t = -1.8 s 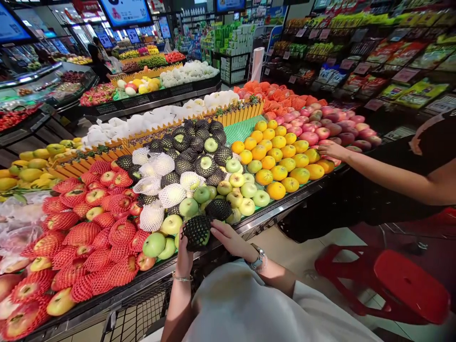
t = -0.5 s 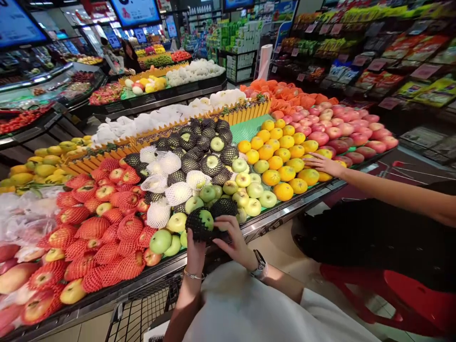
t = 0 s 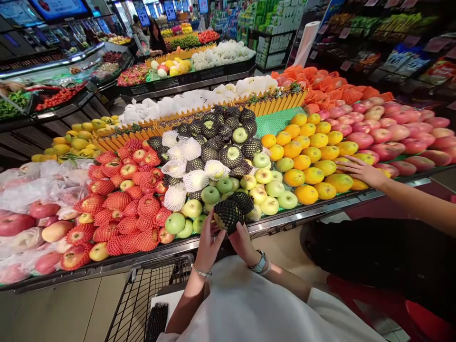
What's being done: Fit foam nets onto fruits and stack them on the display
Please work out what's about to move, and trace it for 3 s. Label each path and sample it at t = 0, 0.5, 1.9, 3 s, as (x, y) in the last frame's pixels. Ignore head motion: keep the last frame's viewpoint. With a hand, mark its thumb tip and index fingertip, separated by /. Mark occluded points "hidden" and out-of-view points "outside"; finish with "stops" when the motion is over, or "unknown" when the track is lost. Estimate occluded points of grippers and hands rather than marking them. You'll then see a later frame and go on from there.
green apple in black foam net: (227, 215) (211, 235) (209, 214) (209, 214)
left hand: (222, 228)/(214, 210) (219, 249)/(204, 223) (163, 331)/(151, 328) (227, 232)/(227, 225)
right hand: (236, 221)/(232, 205) (213, 239)/(212, 219) (215, 243)/(213, 228) (238, 233)/(232, 229)

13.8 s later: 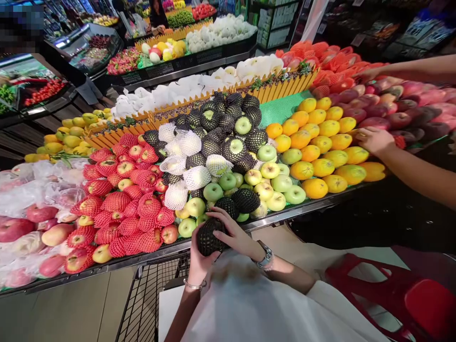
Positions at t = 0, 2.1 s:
left hand: (217, 248)/(203, 225) (190, 262)/(186, 260)
right hand: (214, 234)/(207, 216) (240, 192)/(235, 194)

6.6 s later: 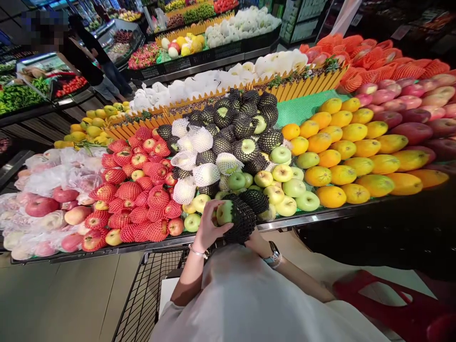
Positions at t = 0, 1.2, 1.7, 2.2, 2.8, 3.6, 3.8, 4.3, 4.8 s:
green apple: (227, 214) (221, 210) (228, 207) (237, 207) (221, 195) (238, 139) (237, 148) hidden hidden
black foam net: (241, 219) (221, 212) (226, 211) (235, 209) (222, 198) (238, 139) (237, 148) hidden hidden
left hand: (232, 223)/(225, 204) (205, 206)/(213, 202) (208, 206)/(219, 200) (209, 212)/(213, 211) (228, 206)/(210, 182) (235, 153)/(237, 130) (239, 162)/(232, 135) (154, 325)/(158, 320) (189, 304)/(190, 305)

